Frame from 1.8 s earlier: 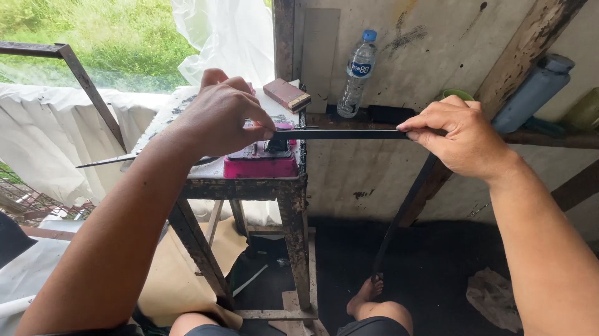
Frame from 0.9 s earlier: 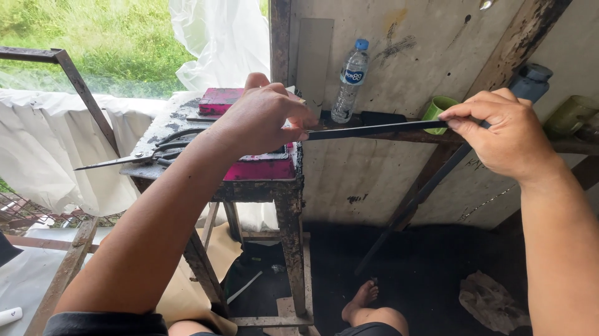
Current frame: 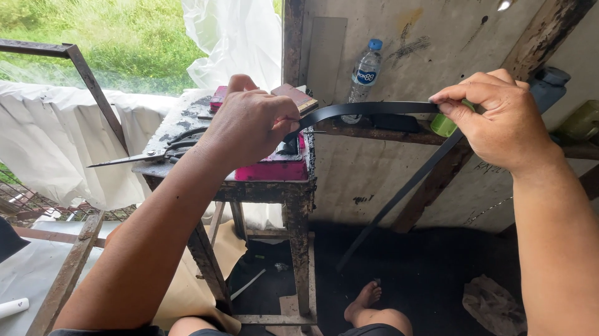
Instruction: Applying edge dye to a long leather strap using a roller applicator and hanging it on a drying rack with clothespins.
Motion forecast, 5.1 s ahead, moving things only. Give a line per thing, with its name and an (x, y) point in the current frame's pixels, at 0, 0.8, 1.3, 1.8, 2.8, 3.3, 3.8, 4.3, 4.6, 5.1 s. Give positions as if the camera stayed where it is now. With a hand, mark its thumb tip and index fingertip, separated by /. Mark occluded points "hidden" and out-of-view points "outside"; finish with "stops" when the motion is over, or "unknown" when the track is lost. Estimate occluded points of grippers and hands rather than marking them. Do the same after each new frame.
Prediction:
long black leather strap: (423, 107) (422, 107) (463, 145) (455, 169) (508, 172) outside outside outside outside outside
left hand: (297, 124)/(294, 127) (309, 128)/(306, 130) (317, 141)/(317, 138) (310, 150)/(314, 146) unknown
right hand: (441, 105)/(435, 99) (440, 107)/(435, 101) (458, 116)/(443, 113) (441, 131)/(435, 121) (523, 173)/(511, 169) outside outside outside outside unknown

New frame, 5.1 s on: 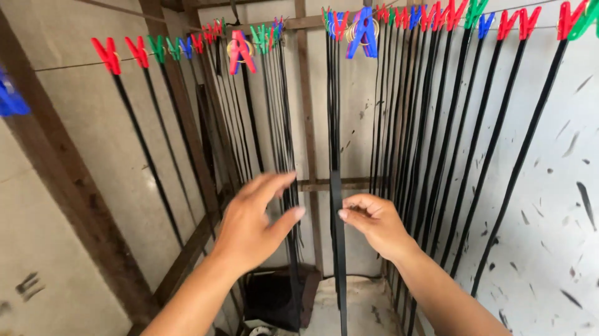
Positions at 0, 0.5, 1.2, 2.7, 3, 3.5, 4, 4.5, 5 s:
long black leather strap: (341, 266) (363, 197) (361, 174) (377, 142) (375, 142) (378, 141) (377, 142) (360, 149) (350, 159)
blue plastic clothespin: hidden hidden hidden (365, 32) (366, 32) (366, 32) (373, 19) (357, 18) (343, 28)
left hand: (297, 210)/(293, 177) (373, 68)/(332, 32) (366, 52)/(345, 19) (356, 12)/(358, 19) (359, 8)/(360, 19) (360, 10)/(363, 18) (357, 6)/outside (358, 17)/(355, 21) (342, 21)/(342, 20)
right hand: (342, 213)/(340, 207) (362, 142)/(361, 138) (363, 122)/(363, 117) (369, 89)/(365, 80) (369, 87)/(365, 78) (370, 86)/(366, 78) (369, 82)/(367, 74) (366, 100)/(354, 94) (359, 148)/(346, 148)

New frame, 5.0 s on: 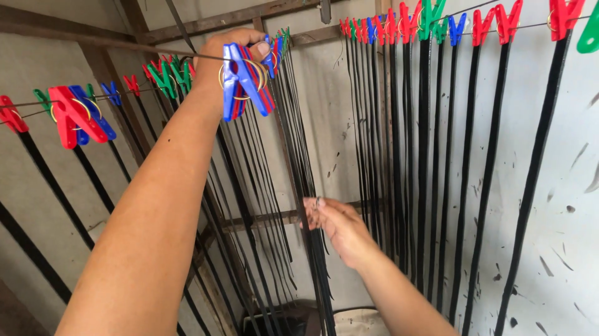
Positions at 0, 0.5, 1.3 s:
long black leather strap: (307, 219) (312, 229) (311, 238)
left hand: (266, 47)/(268, 46) (262, 45)/(271, 38) (226, 68)/(227, 46)
right hand: (316, 205)/(302, 204) (327, 229)/(309, 233) (332, 239)/(306, 249)

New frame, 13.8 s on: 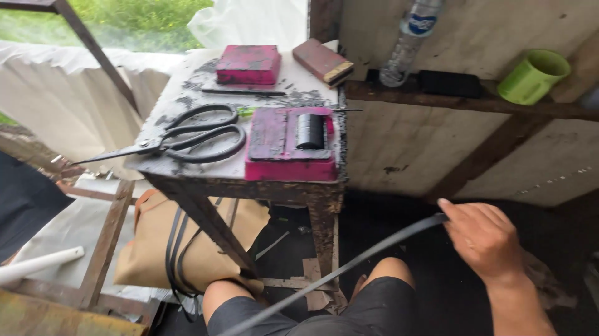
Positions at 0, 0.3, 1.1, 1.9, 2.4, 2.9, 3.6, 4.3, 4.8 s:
long black leather strap: (323, 281) (300, 301) (313, 273) (228, 246) (46, 186) (171, 119) (206, 62) (196, 59) (180, 65)
right hand: (450, 218)/(442, 204) (383, 243)/(370, 239) (371, 244)/(363, 246) (403, 193)/(386, 186) (374, 153)/(369, 148) (369, 119)/(359, 115) (333, 112)/(322, 105) (298, 112)/(300, 110) (309, 111)/(304, 107)

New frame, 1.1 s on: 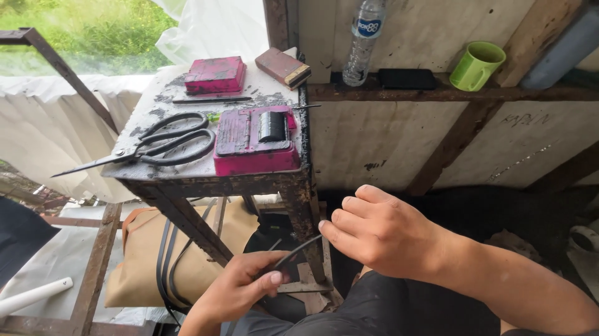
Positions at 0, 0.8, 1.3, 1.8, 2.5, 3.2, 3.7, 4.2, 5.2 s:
long black leather strap: (288, 257) (204, 237) (29, 193) (143, 128) (171, 75) (161, 73) (148, 79) (133, 86) (145, 115)
left hand: (281, 266)/(300, 263) (214, 242)/(220, 229) (38, 208)/(40, 178) (125, 127)/(136, 107) (162, 88)/(162, 81) (149, 83)/(149, 76) (138, 88)/(138, 81) (123, 96)/(120, 87) (130, 117)/(132, 109)
right hand: (334, 221)/(328, 224) (354, 171)/(338, 166) (325, 139)/(320, 135) (319, 111)/(311, 109) (289, 109)/(278, 103) (258, 112)/(259, 110) (268, 110)/(263, 106) (268, 115)/(255, 109) (284, 120)/(272, 119)

